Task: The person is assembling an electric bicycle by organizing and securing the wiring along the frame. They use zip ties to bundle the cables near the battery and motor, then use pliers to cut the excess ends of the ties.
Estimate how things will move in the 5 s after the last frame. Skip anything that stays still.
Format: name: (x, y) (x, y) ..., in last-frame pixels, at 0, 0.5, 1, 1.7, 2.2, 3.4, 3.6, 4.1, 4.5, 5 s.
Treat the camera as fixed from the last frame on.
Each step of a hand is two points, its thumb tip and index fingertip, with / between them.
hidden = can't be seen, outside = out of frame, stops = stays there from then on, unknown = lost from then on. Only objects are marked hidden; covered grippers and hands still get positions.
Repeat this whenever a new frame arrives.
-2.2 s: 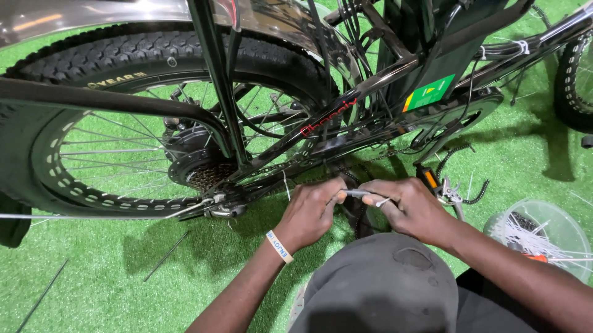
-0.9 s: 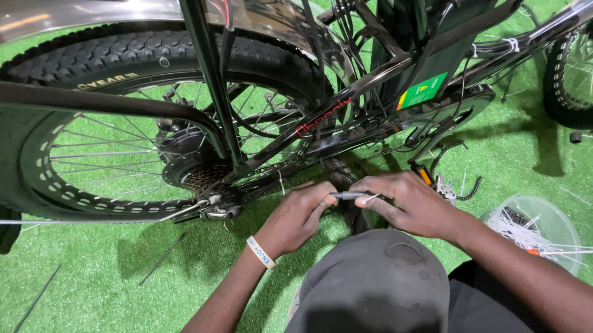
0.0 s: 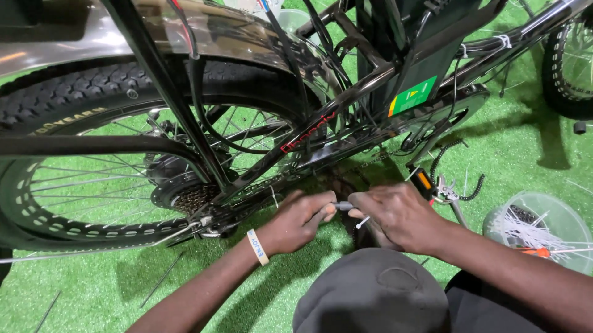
white zip tie: (362, 222) (353, 212) (371, 173) (340, 176) (382, 166) (397, 154) (405, 150) (403, 153) (401, 159) (359, 179)
black cable with connector: (343, 205) (340, 202) (362, 233) hidden hidden hidden hidden hidden hidden hidden
left hand: (329, 210)/(327, 221) (326, 208)/(326, 220) (343, 234)/(334, 233) (328, 237)/(332, 221) (351, 158)/(349, 147) (313, 196)/(317, 154) (318, 199)/(320, 152) (310, 196)/(322, 150) (317, 190)/(319, 151) (318, 190)/(310, 155)
right hand: (369, 211)/(363, 211) (358, 211)/(362, 213) (364, 192)/(374, 189) (342, 180)/(351, 190) (362, 160)/(364, 171) (374, 149)/(396, 147) (383, 144)/(400, 143) (375, 148)/(386, 150) (373, 154)/(389, 156) (349, 166)/(360, 166)

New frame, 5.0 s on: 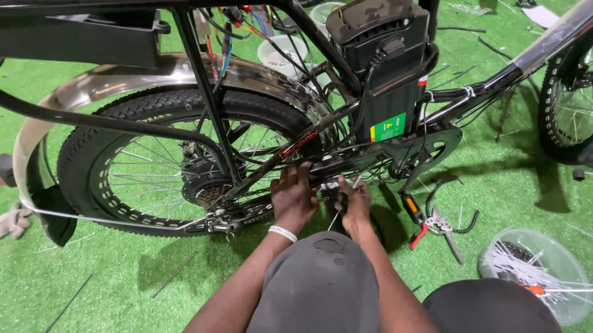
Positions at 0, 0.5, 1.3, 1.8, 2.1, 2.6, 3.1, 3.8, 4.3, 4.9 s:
white zip tie: (351, 190) (359, 182) (347, 189) (351, 196) (331, 188) (329, 189) (324, 192) stops
left hand: (313, 193)/(307, 163) (306, 193)/(297, 171) (311, 187)/(301, 182) (315, 189)/(304, 184) (314, 191)/(302, 188) (313, 188)/(301, 186) (309, 190)/(306, 183) stops
right hand: (342, 178)/(352, 179) (341, 172)/(361, 168) (372, 180)/(362, 181) (374, 203)/(364, 202) (351, 192)/(347, 191) (341, 191)/(334, 195) (330, 202)/(325, 198) (329, 183)/(333, 178) (326, 186)/(332, 183) (333, 191)/(338, 186)

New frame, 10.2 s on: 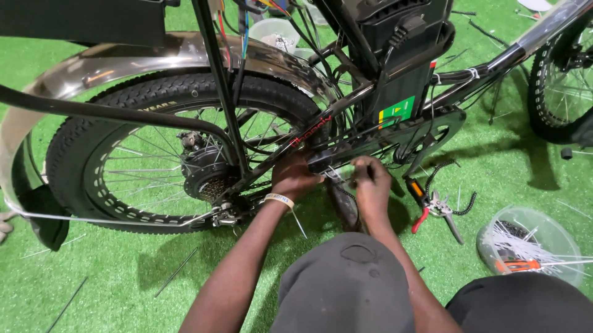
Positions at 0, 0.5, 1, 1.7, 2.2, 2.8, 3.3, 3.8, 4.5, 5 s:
white zip tie: (336, 174) (328, 178) (328, 179) (332, 181) (334, 184) (332, 194) (332, 194) (332, 194) (332, 194) (326, 177)
left hand: (308, 170)/(303, 169) (315, 175)/(299, 172) (308, 171)/(301, 174) (291, 171)/(276, 159) (291, 180)/(280, 172) (309, 179)/(305, 179) (302, 188)/(299, 182) (325, 197)/(321, 195) (323, 179)/(314, 179) (330, 181)/(312, 177)
right hand: (356, 162)/(351, 163) (328, 186)/(327, 187) (334, 197)/(323, 192) (346, 200)/(339, 201) (352, 203)/(343, 207) (338, 171)/(338, 172) (338, 169)/(342, 178) (337, 169)/(339, 178) (341, 166)/(342, 177) (331, 184)/(327, 182)

